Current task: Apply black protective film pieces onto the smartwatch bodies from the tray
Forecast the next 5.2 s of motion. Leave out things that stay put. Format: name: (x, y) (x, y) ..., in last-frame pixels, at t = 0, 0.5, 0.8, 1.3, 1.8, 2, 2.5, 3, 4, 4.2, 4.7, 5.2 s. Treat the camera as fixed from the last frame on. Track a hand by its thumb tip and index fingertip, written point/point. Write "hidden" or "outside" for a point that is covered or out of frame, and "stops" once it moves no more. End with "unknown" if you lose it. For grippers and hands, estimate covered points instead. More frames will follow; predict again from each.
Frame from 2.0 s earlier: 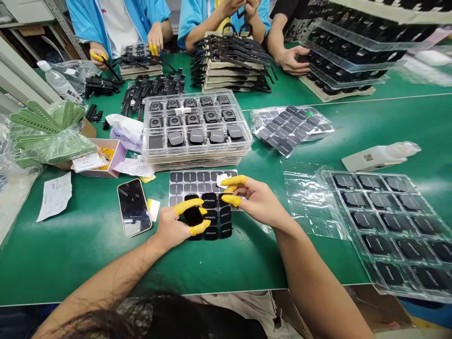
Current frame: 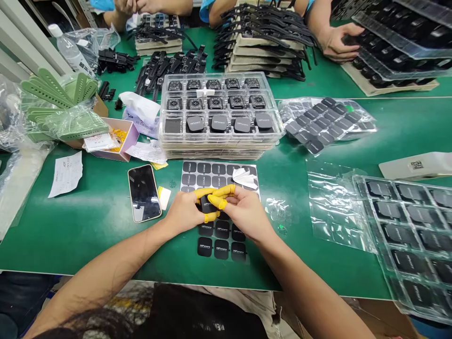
black smartwatch body: (208, 204) (210, 201) (210, 202) (171, 126) stops
black smartwatch body: (174, 105) (174, 105) (174, 105) (174, 105) (174, 101) (207, 172) (202, 204) (201, 200) (199, 201) (200, 202) (202, 200) (203, 204)
clear backing sheet with black films: (222, 236) (214, 239) (214, 240) (217, 235) (215, 236) (222, 230) (218, 236) (217, 228) (224, 229) (223, 229) (225, 224) (224, 219)
small white wiping cloth: (244, 177) (244, 177) (244, 177) (244, 177) (244, 177) (244, 177) (244, 177) (244, 177) (211, 196) (205, 199) (211, 194) (258, 174)
black protective film piece: (209, 204) (210, 201) (210, 202) (171, 126) stops
black protective film piece: hidden hidden hidden (222, 214) (221, 215) (223, 207) hidden hidden hidden hidden hidden (224, 200)
left hand: (218, 214)/(219, 193) (222, 210)/(220, 190) (208, 198)/(213, 186) (212, 196)/(214, 184) (214, 197)/(215, 186) (223, 211)/(213, 180) (215, 214)/(213, 188) (215, 210)/(210, 188) (215, 211)/(215, 191) (214, 212)/(215, 192) (215, 209)/(214, 190) (216, 210)/(215, 193)
right hand: (205, 201)/(215, 198) (212, 194)/(214, 183) (206, 207)/(210, 185) (169, 115)/(176, 113) (168, 108)/(175, 99) (198, 166)/(206, 161) (203, 202)/(205, 201) (212, 197)/(213, 197) unknown

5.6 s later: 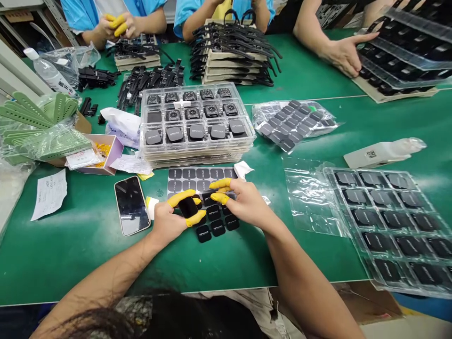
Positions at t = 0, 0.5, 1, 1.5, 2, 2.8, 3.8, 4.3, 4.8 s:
black smartwatch body: (188, 207) (191, 204) (196, 210) (197, 210) (196, 209) (199, 190) (153, 119) stops
black smartwatch body: (173, 115) (173, 115) (173, 115) (173, 115) (173, 115) (173, 115) (186, 156) (191, 208) (189, 211)
clear backing sheet with black films: (215, 217) (220, 218) (219, 235) (218, 236) (218, 236) (209, 238) (212, 236) (209, 243) (203, 242)
black protective film piece: (209, 198) (243, 193) (197, 209) (197, 209) (196, 209) (199, 190) (153, 119) stops
left hand: (204, 212)/(197, 195) (205, 211)/(198, 193) (205, 218)/(204, 197) (204, 218)/(205, 197) (204, 218)/(203, 198) (193, 198)/(197, 184) (208, 211)/(198, 182) (204, 218)/(191, 182) (199, 217)/(201, 196)
right hand: (215, 195)/(210, 191) (243, 187)/(243, 180) (196, 208)/(201, 202) (197, 210)/(201, 203) (193, 211)/(201, 193) (196, 185)/(200, 178) (182, 158)/(191, 151) (193, 207)/(189, 196) (204, 208)/(198, 211)

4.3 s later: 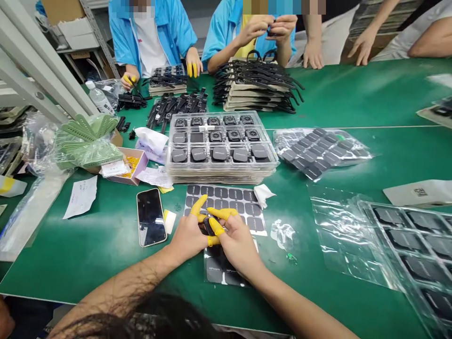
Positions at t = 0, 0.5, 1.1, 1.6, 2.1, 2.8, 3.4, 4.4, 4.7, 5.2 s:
black smartwatch body: (208, 225) (206, 228) (211, 225) (210, 227) (210, 225) (219, 243) (218, 243) (216, 241) (218, 244) (216, 235)
clear backing sheet with black films: (225, 266) (218, 265) (226, 258) (225, 263) (228, 252) (235, 252) (237, 253) (239, 250) (242, 257) (229, 263)
small white wiping cloth: (263, 195) (263, 195) (259, 192) (246, 201) (231, 213) (266, 211) stops
black protective film piece: hidden hidden hidden hidden hidden hidden hidden (222, 220) (228, 224) (218, 235)
left hand: (221, 238)/(208, 198) (215, 236)/(218, 214) (227, 242)/(222, 214) (221, 238)/(222, 218) (222, 235)/(218, 216) (228, 249)/(229, 238) (227, 246)/(232, 236) (233, 264)/(231, 235) (234, 269)/(233, 237) (229, 249)/(227, 223)
right hand: (210, 225)/(206, 212) (221, 227)/(215, 229) (266, 192)/(261, 187) unknown

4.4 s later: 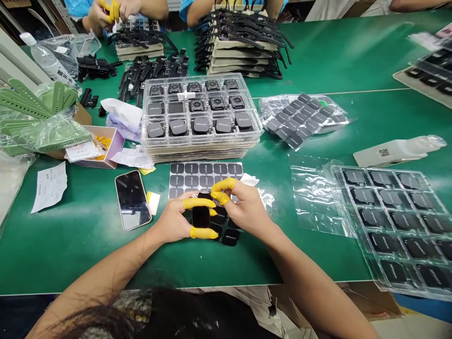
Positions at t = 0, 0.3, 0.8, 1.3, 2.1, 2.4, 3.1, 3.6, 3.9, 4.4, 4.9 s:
black smartwatch body: (201, 218) (202, 219) (201, 211) (202, 212) (201, 210) (204, 206) (181, 103) (175, 107) stops
black smartwatch body: (196, 105) (196, 105) (196, 105) (196, 105) (196, 105) (196, 105) (197, 106) (197, 107) (209, 169) (194, 206) (196, 207)
clear backing sheet with black films: (222, 223) (224, 229) (214, 235) (212, 238) (211, 237) (218, 234) (216, 224) (216, 227) (215, 218) (214, 221) (214, 224)
black protective film piece: (206, 197) (212, 200) (202, 211) (202, 211) (201, 210) (204, 206) (181, 103) (175, 107) stops
left hand: (217, 236)/(215, 209) (218, 240)/(217, 212) (214, 223)/(211, 199) (211, 222)/(211, 199) (213, 221)/(210, 197) (215, 217)/(212, 191) (209, 211)/(208, 187) (208, 210)/(207, 186) (213, 213)/(201, 180) (202, 218)/(199, 186) (208, 216)/(207, 194)
right hand: (217, 193)/(214, 197) (213, 194)/(212, 199) (203, 213)/(208, 206) (200, 212)/(206, 205) (203, 206)/(209, 197) (204, 198)/(204, 190) (180, 101)/(181, 97) (191, 113)/(198, 103) (204, 165)/(209, 163) (195, 205)/(194, 203) (222, 200)/(222, 194)

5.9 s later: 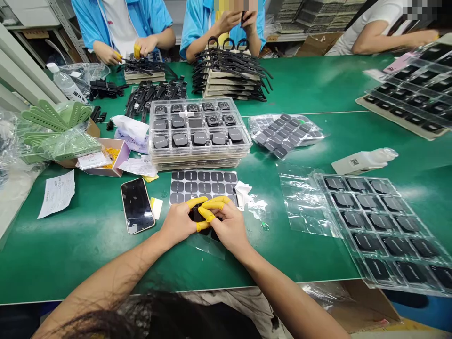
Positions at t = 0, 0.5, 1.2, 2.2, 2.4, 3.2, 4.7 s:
black smartwatch body: (198, 214) (198, 213) (195, 211) (191, 206) (189, 203) (200, 213) (210, 161)
clear backing sheet with black films: (210, 239) (214, 232) (213, 238) (215, 203) (214, 203) (213, 238) (213, 226)
small white wiping cloth: (243, 192) (243, 192) hidden hidden hidden (232, 186) (232, 186)
black protective film piece: hidden (224, 220) hidden (223, 193) (222, 192) (201, 212) (210, 161)
black protective film piece: hidden (211, 212) hidden (208, 194) (207, 194) hidden (211, 212)
left hand: (210, 222)/(210, 201) (212, 223)/(208, 204) (208, 221)/(208, 206) (207, 211)/(199, 194) (208, 208)/(197, 192) (211, 222)/(209, 200) (199, 200)/(203, 190)
right hand: (203, 210)/(202, 210) (262, 194)/(263, 190) unknown

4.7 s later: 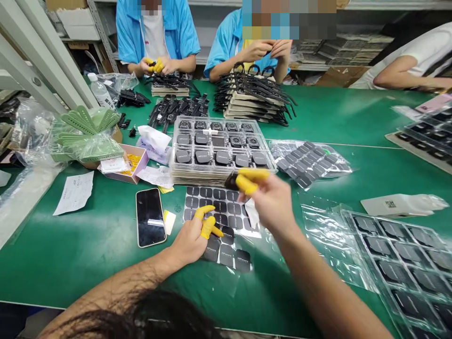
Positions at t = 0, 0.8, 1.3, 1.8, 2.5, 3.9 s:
black smartwatch body: (233, 182) (220, 140) stops
black smartwatch body: (236, 142) (237, 183) (209, 232) (212, 234) (210, 235) (214, 237)
clear backing sheet with black films: (227, 251) (232, 251) (233, 254) (233, 257) (229, 263) (223, 269)
small white wiping cloth: (251, 213) (251, 213) (251, 213) (251, 213) (207, 227) (260, 219)
black protective film piece: (233, 182) (220, 140) stops
black protective film piece: (227, 235) (226, 233) (227, 236) (229, 240) hidden (216, 237)
left hand: (215, 220)/(218, 209) (230, 241)/(221, 209) (221, 244)/(221, 214) (225, 247)/(225, 226) (219, 247)/(224, 229) (223, 247)/(228, 221)
right hand: (233, 177)/(235, 173) (228, 183)/(233, 177) (206, 231)/(207, 228) unknown

